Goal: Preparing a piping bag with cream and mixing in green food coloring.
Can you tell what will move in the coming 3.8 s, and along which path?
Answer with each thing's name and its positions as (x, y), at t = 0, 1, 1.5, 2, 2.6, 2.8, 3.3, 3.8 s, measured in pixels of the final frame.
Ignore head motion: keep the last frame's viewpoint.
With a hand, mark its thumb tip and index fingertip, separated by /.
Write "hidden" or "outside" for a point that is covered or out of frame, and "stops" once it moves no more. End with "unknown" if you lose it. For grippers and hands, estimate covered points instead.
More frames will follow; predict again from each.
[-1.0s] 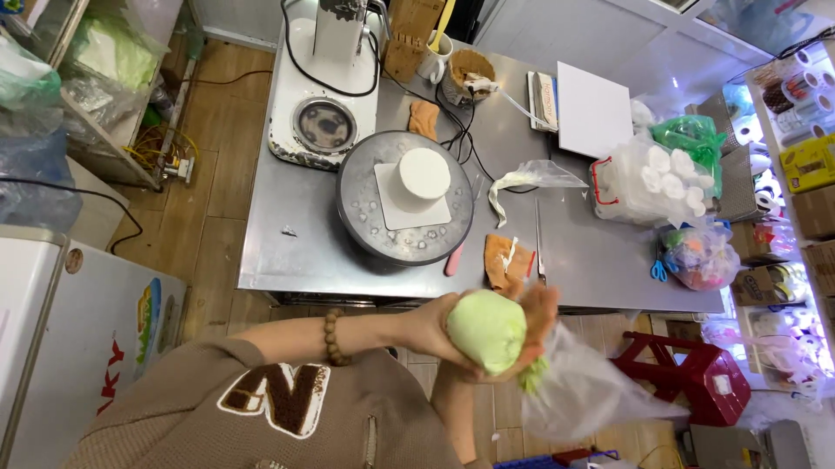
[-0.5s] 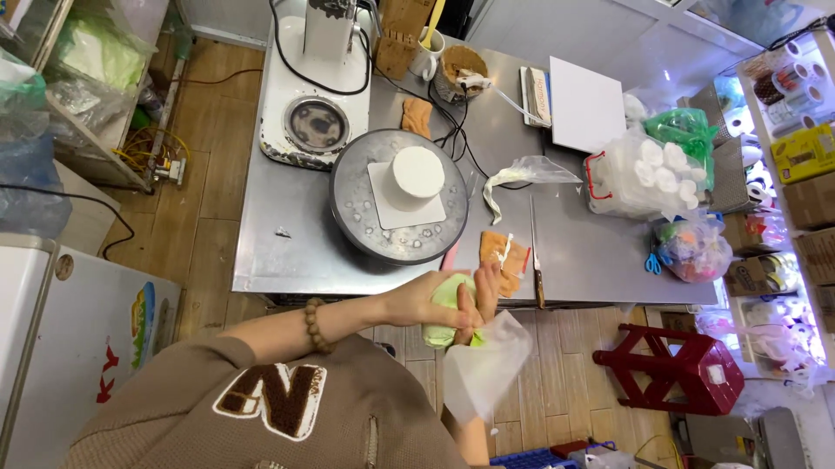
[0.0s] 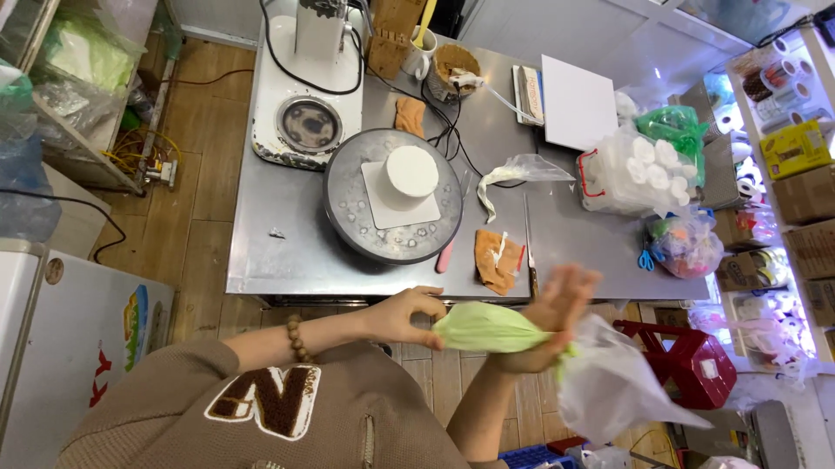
piping bag of light green cream: (502, 330) (498, 325) (499, 309) (492, 308) (480, 285) (460, 266) (440, 228) (464, 225)
left hand: (440, 346)/(446, 334) (463, 392)/(496, 331) (482, 357)/(509, 317) (476, 355)/(501, 308) (463, 324)/(482, 295) (416, 316)/(427, 290) (420, 257)/(421, 202) (412, 235)/(412, 203)
right hand: (557, 329)/(565, 276) (496, 332)/(515, 298) (502, 324)/(539, 274) (515, 308)/(538, 272) (521, 287)/(534, 252) (524, 238)/(511, 221) (525, 197)/(503, 199) (558, 213)/(522, 231)

